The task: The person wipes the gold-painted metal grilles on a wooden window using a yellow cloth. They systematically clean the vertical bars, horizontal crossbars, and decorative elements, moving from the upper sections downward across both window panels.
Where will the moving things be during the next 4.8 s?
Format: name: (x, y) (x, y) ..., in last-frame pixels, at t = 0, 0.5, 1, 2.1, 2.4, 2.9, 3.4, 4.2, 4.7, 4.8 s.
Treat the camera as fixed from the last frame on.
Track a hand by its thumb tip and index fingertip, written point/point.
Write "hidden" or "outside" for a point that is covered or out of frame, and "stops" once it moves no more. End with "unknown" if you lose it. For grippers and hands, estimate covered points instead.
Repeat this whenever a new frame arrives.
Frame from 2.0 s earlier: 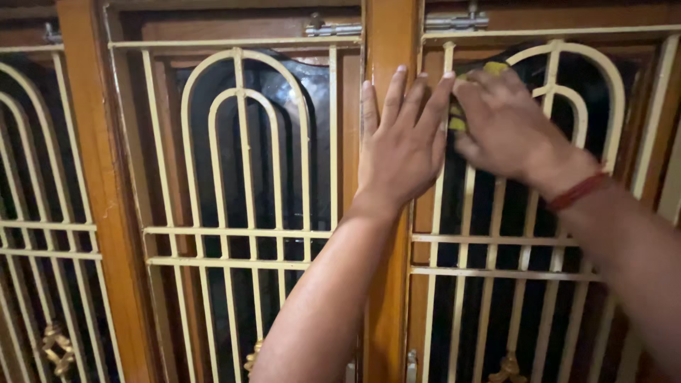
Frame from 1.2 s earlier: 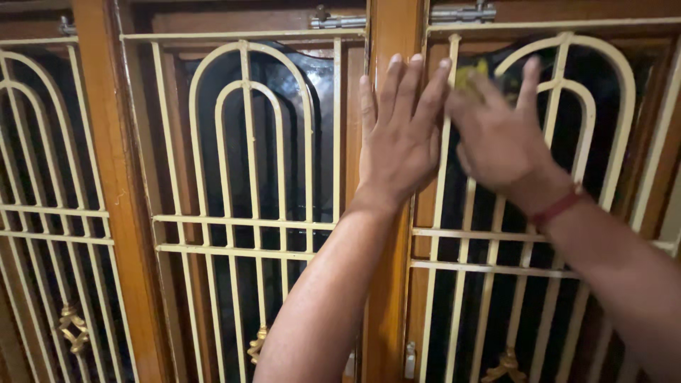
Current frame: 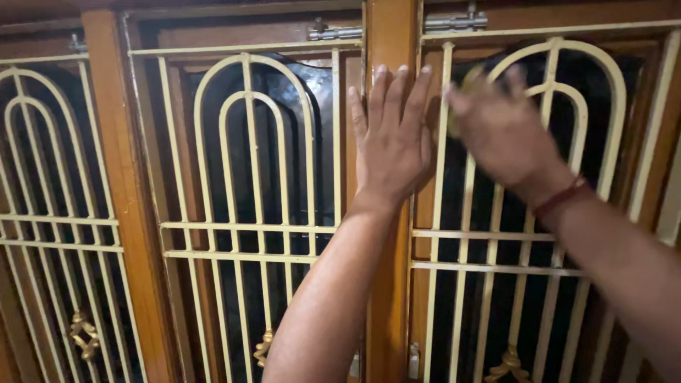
yellow cleaning cloth: (464, 101) (464, 214) (504, 143) (566, 97) (547, 98) (593, 163) (592, 122) (603, 43) (599, 178) (610, 144)
left hand: (420, 116)/(426, 67) (426, 116)/(430, 60) (426, 109)/(429, 58) (500, 142)/(495, 83) (492, 147)/(482, 88) (488, 143)/(480, 87) (487, 142)/(481, 88) (487, 133)/(481, 77) (499, 126)/(481, 67) (494, 124)/(479, 67)
right hand: (459, 114)/(451, 91) (478, 235)/(474, 222) (484, 162)/(506, 118) (544, 98)/(576, 60) (523, 109)/(546, 59) (589, 166)/(600, 143) (576, 123)/(620, 65) (607, 37)/outside (615, 194)/(590, 170) (641, 145)/(631, 118)

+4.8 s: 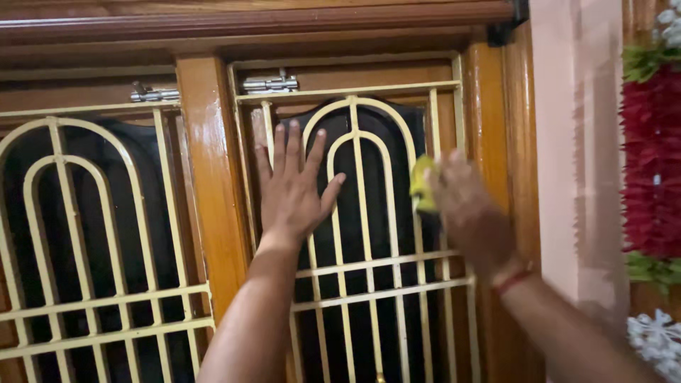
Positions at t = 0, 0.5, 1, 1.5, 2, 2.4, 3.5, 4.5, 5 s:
yellow cleaning cloth: (424, 183) (441, 152) (440, 113) (444, 190) (445, 109) (453, 129) (458, 194) (414, 101) (415, 103)
left hand: (342, 173)/(322, 127) (341, 171)/(328, 128) (335, 171)/(324, 129) (335, 167)/(325, 125) (336, 173)/(327, 130) (336, 174)/(328, 133) (334, 171)/(322, 130) (332, 168)/(319, 126) (328, 169)/(318, 127)
right hand: (441, 182)/(431, 163) (457, 180)/(449, 145) (467, 128)/(431, 99) (444, 202)/(439, 175) (461, 119)/(452, 107) (429, 165)/(437, 126) (442, 213)/(439, 184) (422, 116)/(427, 94) (423, 133)/(418, 108)

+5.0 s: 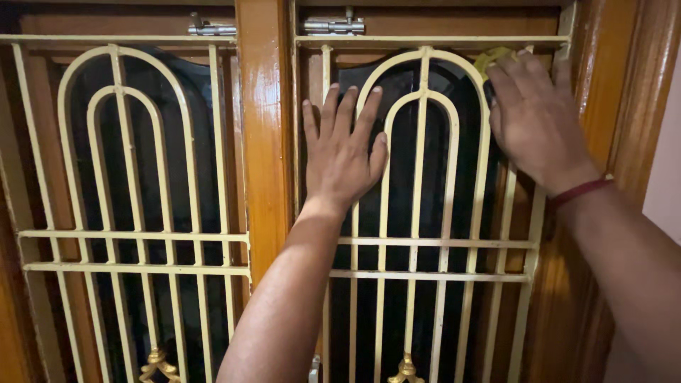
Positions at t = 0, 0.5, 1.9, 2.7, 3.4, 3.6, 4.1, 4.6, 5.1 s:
yellow cleaning cloth: (494, 66) (498, 74) (491, 167) (493, 167) (500, 102) (496, 136) (520, 184) (480, 116) (486, 104)
right hand: (497, 103)/(496, 72) (498, 103)/(492, 63) (482, 195)/(492, 149) (506, 202)/(495, 162) (518, 129)/(503, 85) (496, 163)/(494, 118) (514, 193)/(523, 168) (475, 145)/(475, 99) (484, 138)/(486, 111)

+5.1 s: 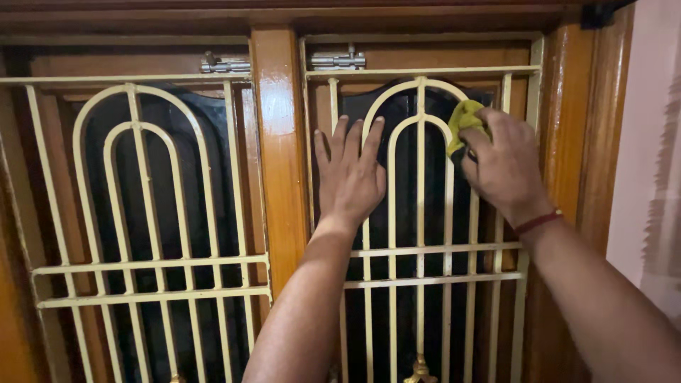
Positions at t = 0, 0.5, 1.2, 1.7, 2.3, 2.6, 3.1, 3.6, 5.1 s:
yellow cleaning cloth: (465, 128) (466, 110) (463, 192) (466, 163) (470, 179) (502, 209) (434, 144) (439, 212) (428, 144)
right hand: (466, 157)/(465, 133) (458, 130)/(457, 113) (453, 216)/(458, 183) (462, 171)/(459, 143) (461, 198)/(459, 167) (500, 211)/(492, 187) (436, 141)/(442, 106) (441, 216)/(463, 181) (434, 161)/(446, 125)

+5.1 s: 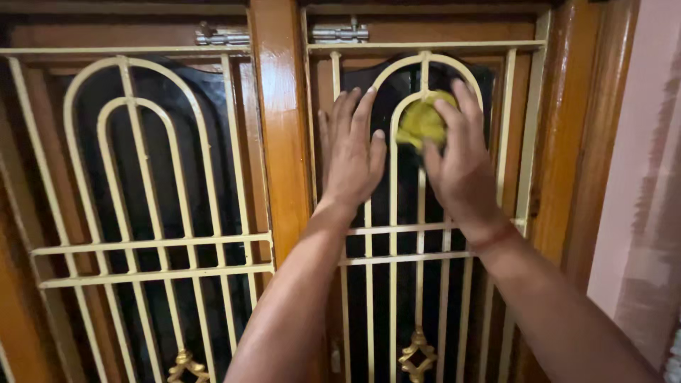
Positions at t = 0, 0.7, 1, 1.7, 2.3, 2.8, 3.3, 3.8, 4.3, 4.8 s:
yellow cleaning cloth: (425, 122) (411, 99) (433, 110) (416, 116) (425, 175) (412, 120) (436, 178) (419, 103) (448, 186) (416, 78)
left hand: (378, 132)/(370, 90) (450, 86)/(414, 66) (418, 111)/(426, 72) (457, 125)/(444, 81) (450, 194)/(440, 152) (455, 113)/(452, 76) (455, 200)/(445, 165) (455, 118)/(443, 80) (442, 196)/(442, 173) (444, 97)/(439, 58)
right hand: (430, 139)/(443, 104) (431, 153)/(433, 91) (456, 148)/(466, 107) (460, 157)/(471, 119) (463, 161)/(470, 126) (465, 170)/(468, 139) (467, 172)/(470, 140) (467, 172)/(471, 140) stops

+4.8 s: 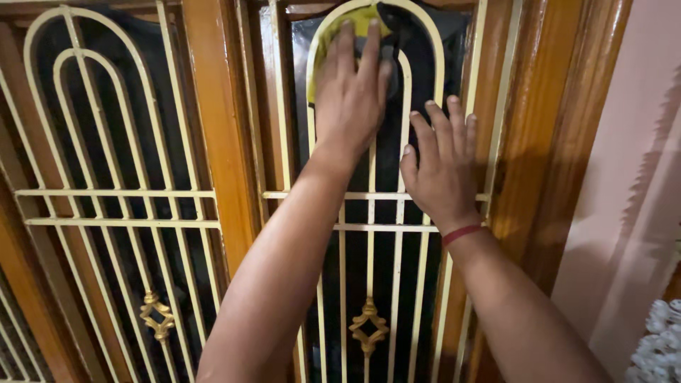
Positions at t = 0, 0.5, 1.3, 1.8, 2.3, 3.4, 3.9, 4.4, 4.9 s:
yellow cleaning cloth: (351, 43) (365, 48) (356, 168) (346, 65) (344, 129) (327, 68) (330, 179) (280, 43) (300, 166)
left hand: (384, 65)/(375, 19) (411, 63)/(398, 8) (381, 182)/(362, 149) (398, 95)/(389, 45) (387, 170)/(382, 125) (351, 99)/(333, 63) (347, 207)/(341, 173) (292, 74)/(308, 11) (320, 204)/(312, 157)
right hand: (411, 149)/(416, 116) (412, 151)/(417, 116) (412, 154)/(416, 122) (411, 156)/(414, 124) (410, 154)/(414, 121) (401, 151)/(410, 117) (383, 157)/(395, 122) (387, 158)/(400, 123) (387, 161)/(400, 127)

